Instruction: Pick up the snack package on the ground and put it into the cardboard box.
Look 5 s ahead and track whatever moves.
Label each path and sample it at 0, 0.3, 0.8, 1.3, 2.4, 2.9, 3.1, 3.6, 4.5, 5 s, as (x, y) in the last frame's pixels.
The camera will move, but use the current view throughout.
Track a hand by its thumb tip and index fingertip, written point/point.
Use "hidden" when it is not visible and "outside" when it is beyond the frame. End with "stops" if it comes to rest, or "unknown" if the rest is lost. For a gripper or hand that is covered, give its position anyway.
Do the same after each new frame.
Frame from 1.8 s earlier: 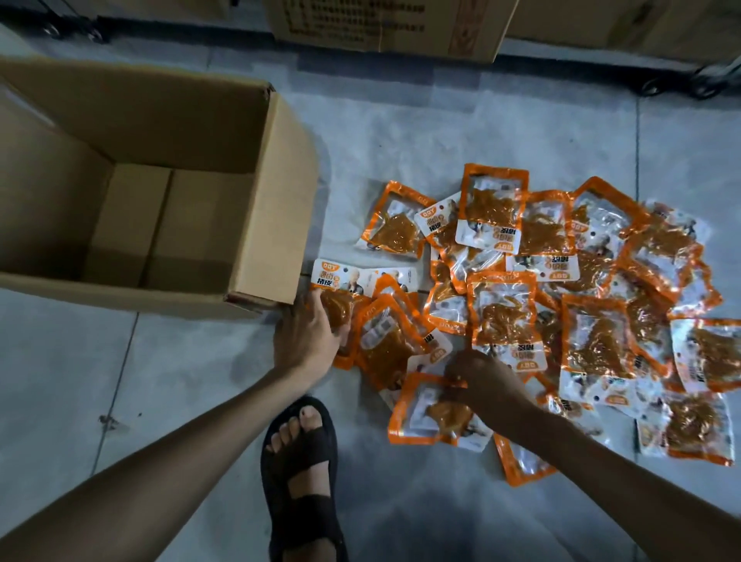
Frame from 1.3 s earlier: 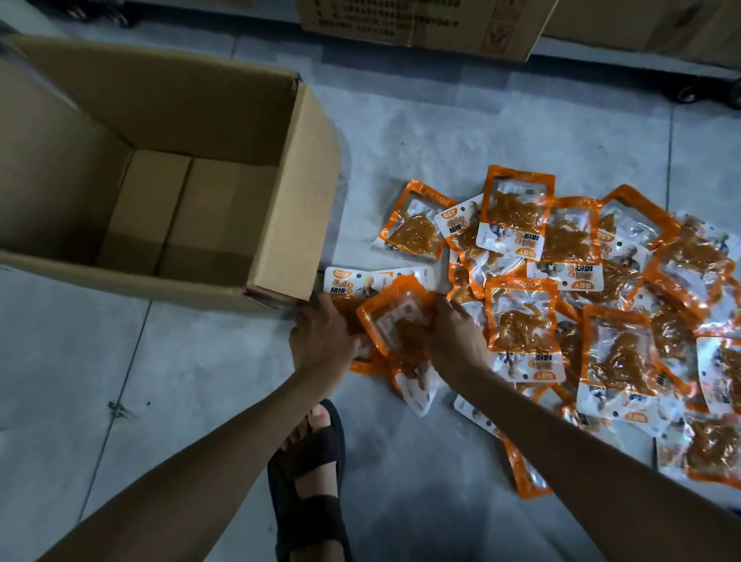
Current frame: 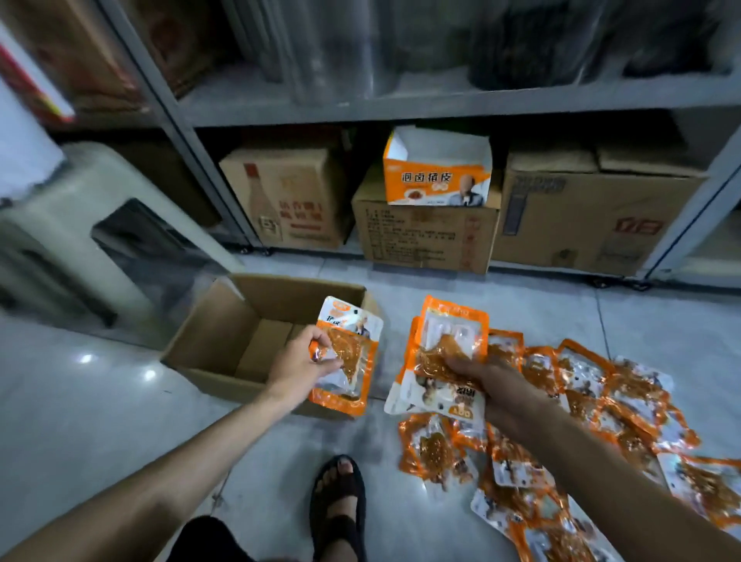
orange snack packet: (345, 355) (275, 348) (256, 342) (276, 363) (303, 378) stops
bunch of orange snack packets: (445, 359) (384, 343) (313, 360) (332, 390) (338, 372) stops
bunch of orange snack packets: (431, 446) (431, 446) (431, 446) (431, 446) (431, 446) (431, 446) (431, 446) (432, 427) (429, 431) (436, 433)
orange snack packet: (500, 427) (500, 427) (500, 427) (500, 427) (500, 427) (500, 427) (500, 427) (507, 431) (493, 425) (475, 431)
left hand: (342, 364)/(328, 350) (277, 358)/(263, 348) (257, 349)/(238, 331) (275, 368)/(272, 353) (304, 368)/(297, 372) (387, 317)/(383, 297) (444, 414)/(448, 382) (429, 459)/(454, 437) (437, 430)/(411, 410) (446, 432)/(426, 423)
right hand: (445, 368)/(440, 363) (381, 337)/(383, 329) (318, 346)/(305, 351) (331, 385)/(320, 374) (353, 327)/(348, 327) (438, 376)/(433, 364) (495, 434)/(513, 408) (492, 436)/(540, 414) (494, 429)/(504, 424) (473, 432)/(485, 426)

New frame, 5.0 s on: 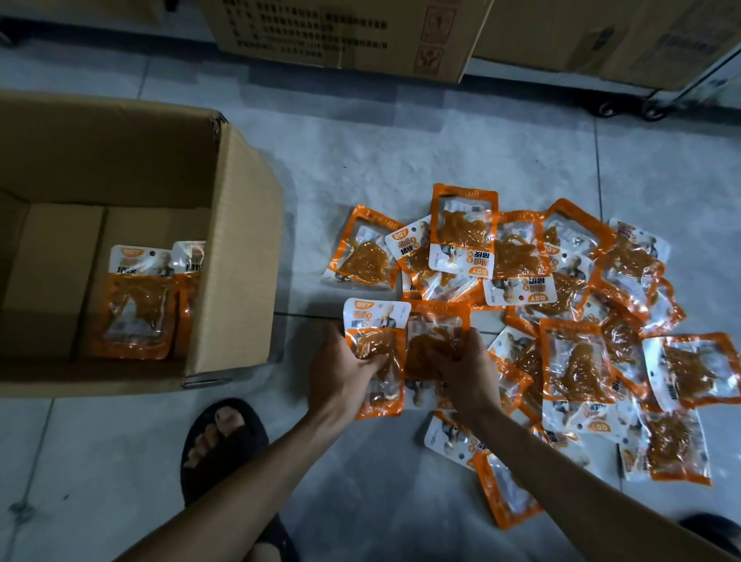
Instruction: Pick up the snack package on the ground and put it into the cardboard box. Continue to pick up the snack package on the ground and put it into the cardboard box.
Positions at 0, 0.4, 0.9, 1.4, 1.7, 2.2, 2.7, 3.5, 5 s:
bunch of orange snack packets: (376, 356) (374, 271) outside outside (13, 264) (113, 290) (122, 302) (128, 314) (128, 314)
orange snack packet: (435, 352) (430, 302) (44, 97) (174, 307) (175, 322) (189, 304) stops
orange snack packet: hidden hidden (435, 340) (435, 340) (435, 340) (435, 340) (435, 340) (435, 340) (370, 353)
left hand: (392, 356)/(361, 341) (387, 273)/(358, 243) outside outside outside (89, 269)/(92, 262) (88, 259)/(60, 236) (420, 308)/(394, 275) (357, 353)/(338, 293)
right hand: (430, 349)/(445, 336) (447, 294)/(456, 277) (155, 126)/(150, 111) (188, 276)/(178, 284) (183, 302)/(161, 287) (127, 222)/(107, 225) (182, 190)/(147, 195) (469, 392)/(485, 339) (495, 480)/(469, 418)

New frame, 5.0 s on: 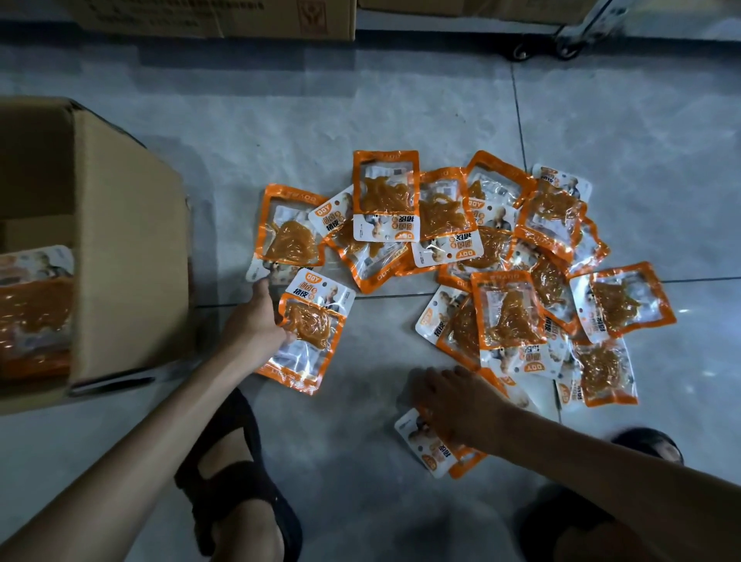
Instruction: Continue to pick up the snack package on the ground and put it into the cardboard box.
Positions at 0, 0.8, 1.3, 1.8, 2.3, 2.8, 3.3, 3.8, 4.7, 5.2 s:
orange snack packet: (307, 330) (331, 332) (340, 270) outside outside outside outside outside (33, 311) (33, 311)
bunch of orange snack packets: (452, 431) (472, 430) (431, 347) (160, 209) outside (115, 300) (114, 291) (135, 309) (88, 303) (88, 303)
left hand: (292, 332)/(265, 275) (325, 324)/(304, 304) (324, 264)/(310, 240) outside outside outside outside outside outside (312, 215)/(294, 198)
right hand: (440, 431)/(413, 378) (471, 425)/(440, 384) (410, 324)/(411, 292) (154, 173)/(163, 172) outside (102, 244)/(103, 191) (100, 333)/(35, 323) (91, 292)/(62, 283) (144, 195)/(115, 195) (404, 227)/(426, 205)

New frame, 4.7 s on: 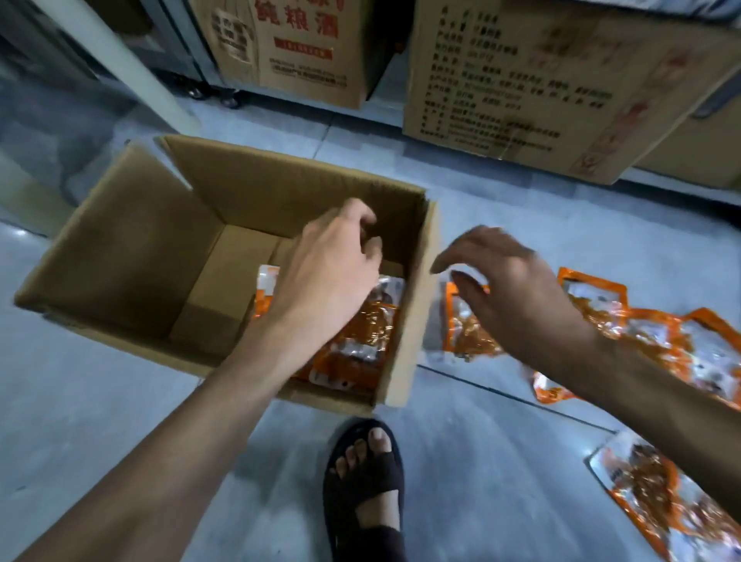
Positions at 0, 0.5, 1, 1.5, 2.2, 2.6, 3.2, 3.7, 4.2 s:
orange snack packet: (469, 324) (469, 324) (482, 316) (475, 337) (551, 353) (551, 351) (543, 310) (445, 197) (183, 226)
bunch of orange snack packets: (593, 304) (593, 304) (592, 309) (655, 348) (642, 344) (660, 334) (625, 321) (521, 214) (288, 212)
left hand: (393, 237)/(391, 216) (561, 327)/(539, 304) (506, 334)/(454, 294) (496, 335)/(458, 325) (555, 367)/(508, 329) (561, 359)/(523, 339) (545, 306)/(542, 293) (460, 185)/(459, 178) (203, 234)/(206, 220)
right hand: (471, 278)/(451, 272) (615, 358)/(637, 343) (580, 309)/(639, 278) (670, 322)/(665, 334) (626, 349)/(678, 324) (637, 322)/(640, 326) (611, 314)/(601, 298) (520, 216)/(500, 208) (308, 220)/(295, 201)

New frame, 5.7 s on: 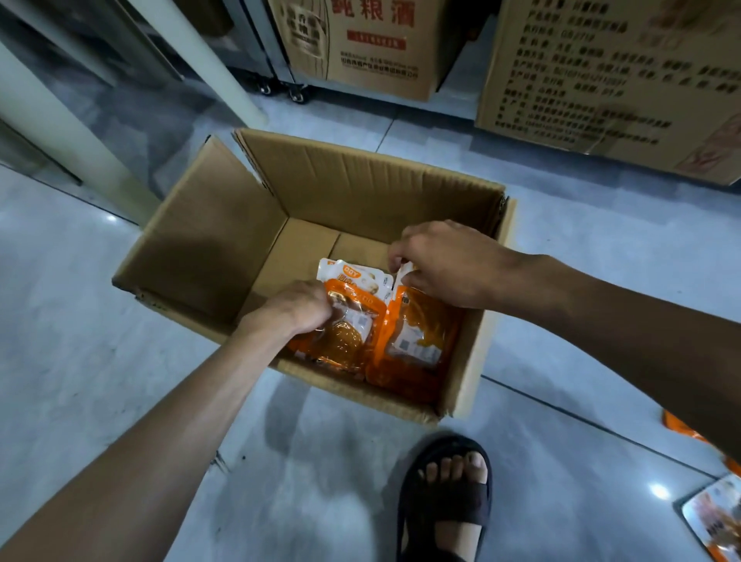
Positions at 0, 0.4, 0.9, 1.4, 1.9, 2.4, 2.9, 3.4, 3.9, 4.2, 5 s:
orange snack packet: (344, 319) (353, 303) stops
left hand: (341, 307)/(327, 307) (410, 254)/(392, 226) outside outside outside outside outside outside outside outside outside
right hand: (397, 273)/(385, 261) (487, 253)/(470, 249) outside outside outside outside outside outside outside outside outside

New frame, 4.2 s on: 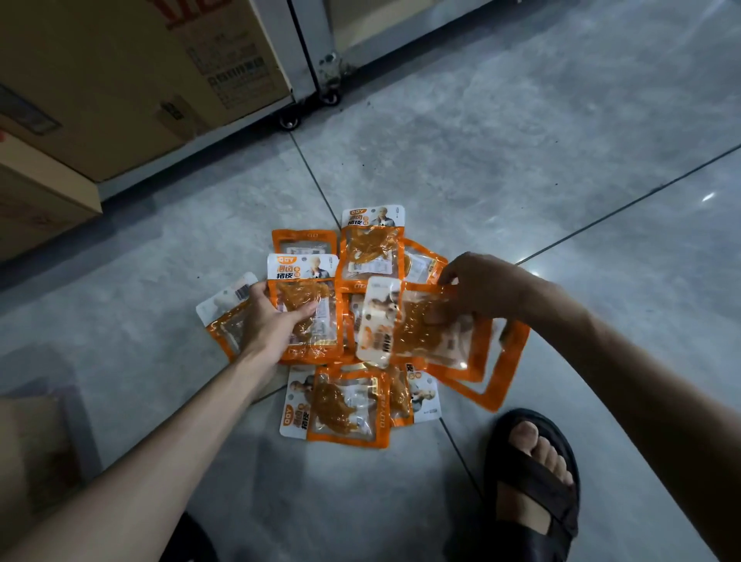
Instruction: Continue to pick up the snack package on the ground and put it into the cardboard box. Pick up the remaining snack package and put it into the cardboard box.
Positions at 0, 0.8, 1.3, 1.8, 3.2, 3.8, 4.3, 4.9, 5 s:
bunch of orange snack packets: (306, 307) outside outside outside outside outside hidden hidden hidden
bunch of orange snack packets: (431, 329) (85, 321) outside outside outside outside hidden hidden hidden
orange snack packet: (232, 315) (232, 315) (232, 315) (232, 315) (232, 315) (232, 315) (252, 324) (232, 285) (269, 270)
bunch of orange snack packets: (337, 406) (337, 406) (337, 406) (337, 406) (337, 406) (337, 406) (325, 409) (381, 395) (383, 394)
left hand: (318, 303)/(278, 282) (29, 288)/outside outside outside outside (166, 351)/(154, 328) (270, 326)/(205, 325) (236, 287)/(233, 279) (266, 271)/(264, 266)
right hand: (424, 311)/(437, 299) (107, 302)/(117, 299) outside outside outside (304, 403)/(302, 344) (321, 405)/(320, 391) (370, 388)/(364, 361) (370, 388)/(367, 356)

